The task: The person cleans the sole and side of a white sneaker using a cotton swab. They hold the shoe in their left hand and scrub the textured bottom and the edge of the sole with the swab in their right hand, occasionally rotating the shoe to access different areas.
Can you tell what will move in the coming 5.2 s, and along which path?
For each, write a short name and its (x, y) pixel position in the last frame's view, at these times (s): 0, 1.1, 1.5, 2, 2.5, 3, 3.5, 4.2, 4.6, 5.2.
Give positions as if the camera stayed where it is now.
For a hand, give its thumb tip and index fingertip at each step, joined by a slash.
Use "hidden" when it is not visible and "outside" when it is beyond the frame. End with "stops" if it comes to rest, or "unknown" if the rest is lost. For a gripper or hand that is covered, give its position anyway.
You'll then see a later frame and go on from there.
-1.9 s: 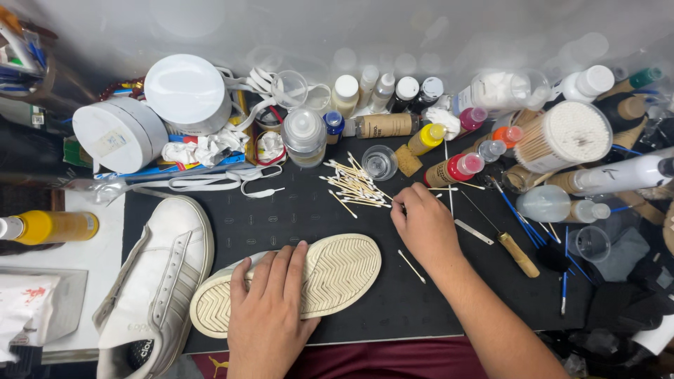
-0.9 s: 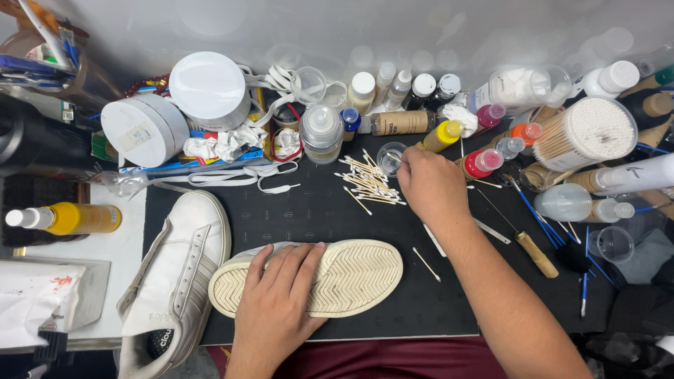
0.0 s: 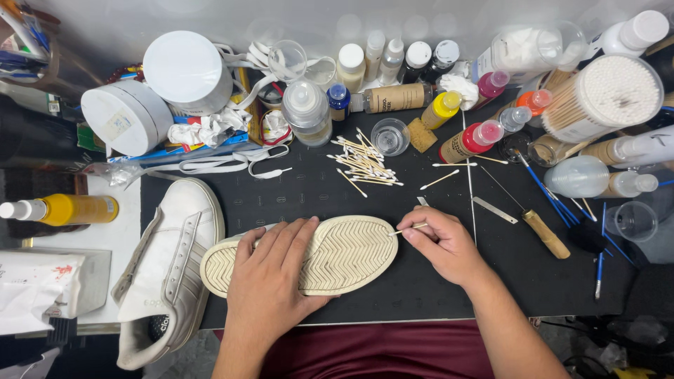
white sneaker with beige stripes: (299, 257) (301, 260) (300, 261) (292, 279) (334, 268) (338, 271) (334, 265) stops
cotton swab: (409, 228) (408, 227) (405, 166) hidden hidden hidden hidden hidden hidden hidden
small clear squeeze bottle: (392, 61) (392, 61) (392, 61) (392, 61) (392, 61) (392, 61) (396, 52) (427, 127) (417, 137) hidden
left hand: (334, 299)/(311, 219) (331, 299)/(312, 225) (325, 306)/(303, 224) (285, 313)/(263, 245) (322, 248)/(309, 221) (321, 240)/(290, 191) (284, 256)/(280, 199) (285, 252)/(281, 201) (284, 250)/(287, 206) (282, 254)/(291, 211)
right hand: (408, 234)/(402, 230) (402, 230)/(400, 228) (401, 168)/(405, 161) (410, 206)/(412, 191) (458, 260)/(464, 248) (401, 164)/(416, 137) (386, 65)/(408, 40) (414, 137)/(436, 99) (414, 158)/(419, 123) (423, 139)/(398, 118)

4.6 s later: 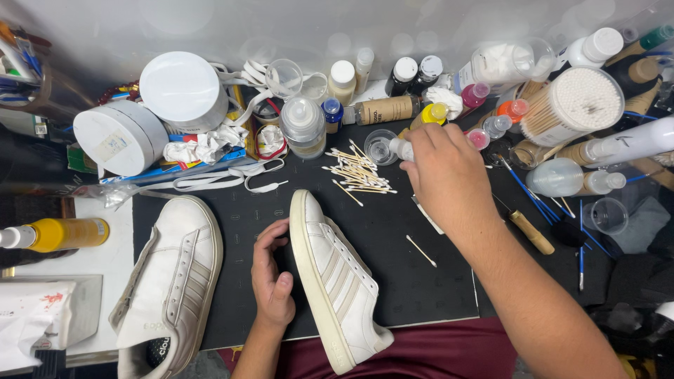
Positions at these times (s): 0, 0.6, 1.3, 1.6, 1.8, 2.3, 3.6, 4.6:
cotton swab: (437, 189) (437, 189) (437, 189) (437, 189) (437, 189) (437, 189) (437, 189) (423, 237)
small clear squeeze bottle: (406, 152) hidden hidden hidden hidden (407, 166) (382, 75) (382, 75)
left hand: (285, 272)/(283, 227) (283, 277)/(288, 231) (283, 277)/(288, 231) (284, 277)/(288, 231) (284, 277)/(288, 231) (285, 272)/(288, 230) (291, 259)/(286, 207) (322, 272)/(286, 227)
right hand: (406, 172)/(409, 139) (414, 154)/(388, 135) (411, 153)/(389, 137) (409, 159)/(391, 142) (406, 162)/(392, 140) (397, 175)/(418, 146) (454, 208)/(451, 191) (430, 244)/(431, 237)

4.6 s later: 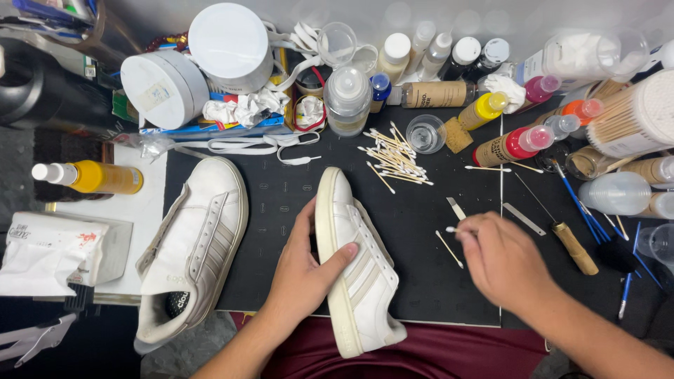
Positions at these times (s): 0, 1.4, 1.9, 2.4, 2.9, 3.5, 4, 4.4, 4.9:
white sneaker with beige stripes: (354, 265) (353, 257) (348, 252) (351, 268) (344, 271) (347, 268) (344, 267) stops
cotton swab: (461, 230) (455, 196) (442, 132) (405, 189) (392, 195) (390, 196) (402, 186) (444, 136) (442, 142)
left hand: (351, 248)/(318, 198) (362, 239)/(356, 156) (338, 186)/(379, 156) (364, 175)/(375, 190) (363, 173)/(369, 191) (363, 174)/(370, 190) (359, 174)/(368, 191) (361, 173)/(380, 188) (360, 170)/(371, 189)
right hand: (465, 239)/(468, 232) (452, 198)/(453, 191) (435, 127)/(438, 126) (406, 189)/(400, 185) (392, 195)/(390, 190) (389, 196)/(387, 191) (401, 187)/(407, 179) (438, 136)/(442, 137) (433, 142)/(440, 140)

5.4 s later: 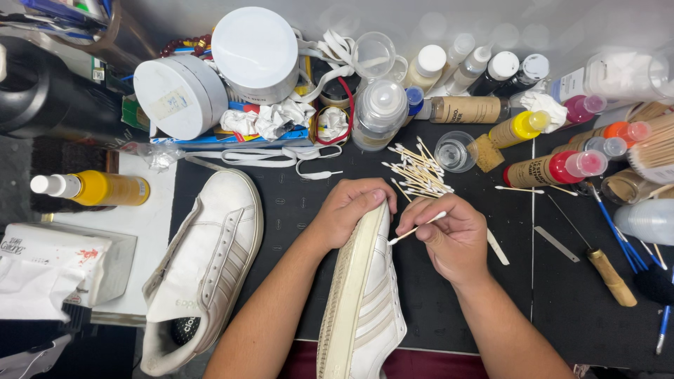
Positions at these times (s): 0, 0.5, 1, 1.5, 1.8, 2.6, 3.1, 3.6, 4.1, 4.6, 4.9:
cotton swab: (417, 227) (420, 212) (417, 211) (417, 212) (474, 164) (477, 160) (421, 215) (418, 215) (415, 221) stops
right hand: (421, 231)/(422, 220) (420, 212)/(426, 207) (417, 212)/(424, 207) (416, 213)/(425, 208) (471, 161)/(474, 155) (472, 159)/(471, 150) (425, 214)/(421, 208) (420, 214)/(416, 208) (418, 218)/(414, 211) (417, 223)/(412, 217) (415, 227)/(411, 220)

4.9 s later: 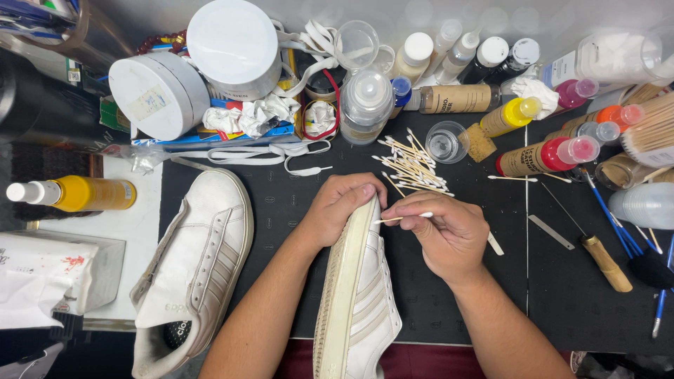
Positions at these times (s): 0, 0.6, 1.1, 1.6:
cotton swab: (402, 218) (457, 166) (454, 152) (408, 224)
right hand: (403, 219)/(399, 213) (450, 166)/(451, 159) (448, 152)/(451, 138) (409, 227)/(407, 214)

